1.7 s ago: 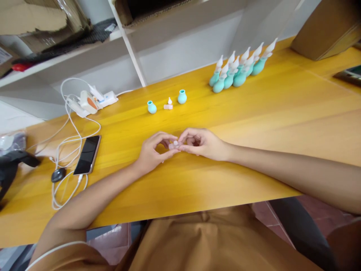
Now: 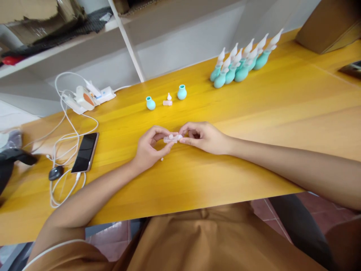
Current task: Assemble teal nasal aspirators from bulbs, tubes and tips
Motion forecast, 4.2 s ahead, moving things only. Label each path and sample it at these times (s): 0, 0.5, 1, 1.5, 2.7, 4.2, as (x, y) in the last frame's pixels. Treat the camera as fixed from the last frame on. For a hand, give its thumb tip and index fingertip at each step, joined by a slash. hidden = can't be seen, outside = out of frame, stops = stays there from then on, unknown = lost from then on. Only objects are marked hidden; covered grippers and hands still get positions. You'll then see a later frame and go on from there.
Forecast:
clear plastic tube: (170, 139) (174, 145) (171, 141) (170, 140) (174, 144) (175, 134)
teal bulb: (151, 104) (151, 104) (151, 104) (151, 104) (151, 104) (150, 122)
left hand: (174, 144)/(169, 136) (176, 150)/(175, 143) (175, 146)/(169, 137) (174, 145)/(167, 134) (170, 143)/(172, 136) (156, 120)/(152, 114)
right hand: (178, 141)/(180, 138) (178, 139)/(180, 136) (179, 135)/(179, 133) (180, 142)/(179, 139) (181, 143)/(192, 150) (183, 129)/(197, 141)

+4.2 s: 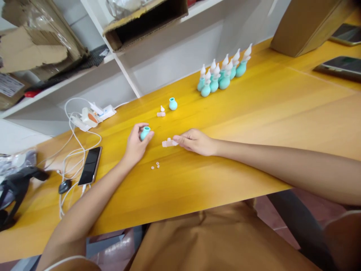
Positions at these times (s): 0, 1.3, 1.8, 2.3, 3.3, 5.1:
clear plastic tube: (168, 143) (168, 150) (171, 156) (167, 148) (168, 154) hidden
white nozzle tip: (175, 142) (174, 150) (176, 154) (173, 147) (174, 154) hidden
teal bulb: (145, 134) (154, 153) (160, 160) (153, 152) (155, 156) hidden
left hand: (152, 131)/(148, 126) (166, 153)/(164, 149) (172, 163)/(168, 158) (166, 154)/(162, 148) (168, 161)/(163, 154) (170, 163)/(175, 161)
right hand: (172, 138)/(189, 147) (173, 154)/(188, 154) (174, 156)/(186, 157) (171, 144)/(187, 152) (172, 156)/(188, 157) unknown

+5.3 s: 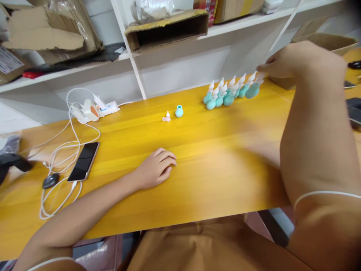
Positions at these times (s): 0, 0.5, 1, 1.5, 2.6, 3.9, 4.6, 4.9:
clear plastic tube: (259, 80) (247, 86) (242, 92) stops
white nozzle tip: (262, 75) (250, 82) (246, 86) stops
teal bulb: (252, 91) (240, 95) (237, 100) stops
white nozzle tip: (168, 114) (168, 114) (168, 114) (168, 114) hidden (171, 164) stops
left hand: (171, 167)/(176, 167) (170, 167)/(176, 166) (171, 168)/(177, 167) (171, 168)/(176, 168) (160, 168)/(160, 167) (171, 169)/(163, 167) (174, 174)/(165, 167) (175, 173)/(166, 167)
right hand: (258, 74)/(264, 64) (244, 77)/(272, 76) (239, 64)/(264, 64) (158, 104)/(170, 105) (171, 149)/(179, 151) (168, 155)/(177, 166) (168, 157)/(174, 168) (168, 158)/(173, 169)

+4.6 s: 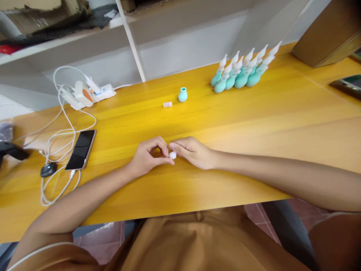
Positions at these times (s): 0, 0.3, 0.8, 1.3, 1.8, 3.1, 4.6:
white nozzle tip: (173, 155) (173, 156) (173, 155) (177, 141) (181, 139) stops
clear plastic tube: (168, 105) (168, 105) (168, 105) (168, 105) (165, 105) (171, 151) (171, 152)
left hand: (175, 164)/(165, 157) (176, 163)/(166, 157) (175, 162)/(166, 155) (157, 136)/(158, 140) (158, 163)/(158, 158) (166, 155)/(163, 153) (169, 159)/(162, 153)
right hand: (169, 146)/(175, 158) (169, 147)/(173, 159) (169, 146)/(174, 158) (173, 135)/(180, 142) (170, 111)/(166, 107) (174, 156)/(169, 154) (174, 157)/(172, 161)

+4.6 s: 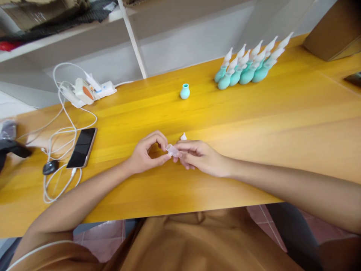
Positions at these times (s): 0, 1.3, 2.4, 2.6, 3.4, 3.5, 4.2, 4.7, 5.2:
white nozzle tip: (183, 137) (183, 137) (183, 137) (183, 138) (178, 138) (177, 137) (178, 144) (177, 147) (177, 152)
clear plastic tube: (173, 151) (173, 155) (166, 150) (166, 147) (163, 145) (165, 145) (169, 145) (169, 148) (169, 152)
left hand: (171, 157)/(163, 152) (171, 158)/(170, 147) (168, 155)/(168, 148) (166, 151)/(168, 145) (167, 150)/(165, 145) (169, 150)/(166, 145) (172, 151)/(170, 146) (173, 152)/(169, 150) (173, 156)/(172, 154)
right hand: (175, 156)/(173, 160) (174, 156)/(171, 166) (187, 138)/(181, 140) (189, 138)/(178, 132) (175, 143)/(175, 139) (176, 140)/(175, 139) (177, 151)/(182, 143) (177, 153)/(187, 151) (178, 158)/(185, 156)

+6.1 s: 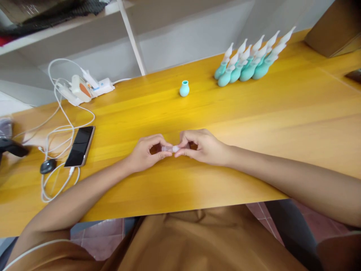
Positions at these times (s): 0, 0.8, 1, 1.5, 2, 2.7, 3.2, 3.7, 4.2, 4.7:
white nozzle tip: (175, 149) (175, 145) (177, 143) (179, 81) (178, 123) (181, 135) (183, 146) (183, 145) (185, 150) (184, 156)
clear plastic tube: (167, 149) (168, 146) (171, 145) (172, 80) (168, 118) (171, 136) (173, 144) (175, 144) (177, 148) (177, 153)
teal bulb: (184, 89) (184, 89) (184, 89) (181, 91) (165, 137) (157, 139) (159, 142) (162, 146) (164, 149) (165, 153)
left hand: (173, 154)/(170, 150) (172, 151)/(166, 147) (168, 146)/(169, 141) (151, 130)/(161, 132) (165, 144)/(166, 135) (164, 141)/(164, 137) (170, 143)/(164, 142) (169, 149)/(167, 139) (171, 151)/(170, 145) (173, 157)/(171, 149)
right hand: (174, 156)/(183, 151) (176, 145)/(187, 150) (176, 140)/(190, 149) (176, 67)/(183, 87) (182, 117)/(185, 138) (182, 133)/(191, 144) (177, 153)/(185, 151) (177, 151)/(185, 149) (178, 156)/(187, 151) (179, 161)/(186, 154)

